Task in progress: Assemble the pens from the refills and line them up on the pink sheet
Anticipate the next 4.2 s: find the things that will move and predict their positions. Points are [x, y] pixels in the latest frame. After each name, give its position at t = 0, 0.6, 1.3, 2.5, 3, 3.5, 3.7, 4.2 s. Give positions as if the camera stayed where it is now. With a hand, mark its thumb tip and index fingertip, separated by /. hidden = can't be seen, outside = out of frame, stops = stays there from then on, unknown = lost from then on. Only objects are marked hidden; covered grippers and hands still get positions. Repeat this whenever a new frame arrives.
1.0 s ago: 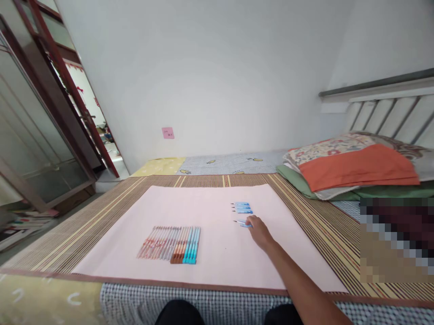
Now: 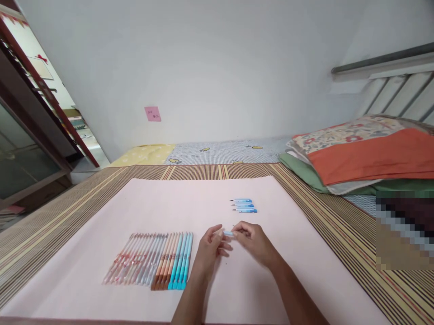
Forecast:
light blue pen barrel: [229, 234] [219, 229] [220, 230] [216, 228] [220, 229] [225, 231] [227, 232] [236, 241]
white pen refill with black tip: [245, 226] [247, 227] [249, 223] [240, 220] [238, 223] [236, 225] [233, 228] [239, 235]
left hand: [223, 230]/[223, 227] [217, 231]/[213, 228] [222, 234]/[218, 228] [216, 229]/[215, 231] [220, 231]/[218, 229] [227, 234]/[225, 233] [229, 236]/[227, 235] [231, 240]/[241, 253]
right hand: [233, 232]/[232, 237] [261, 226]/[257, 227] [262, 228]/[262, 232] [253, 214]/[252, 219] [249, 215]/[246, 218] [246, 216]/[241, 220] [243, 217]/[238, 222] [247, 215]/[243, 224]

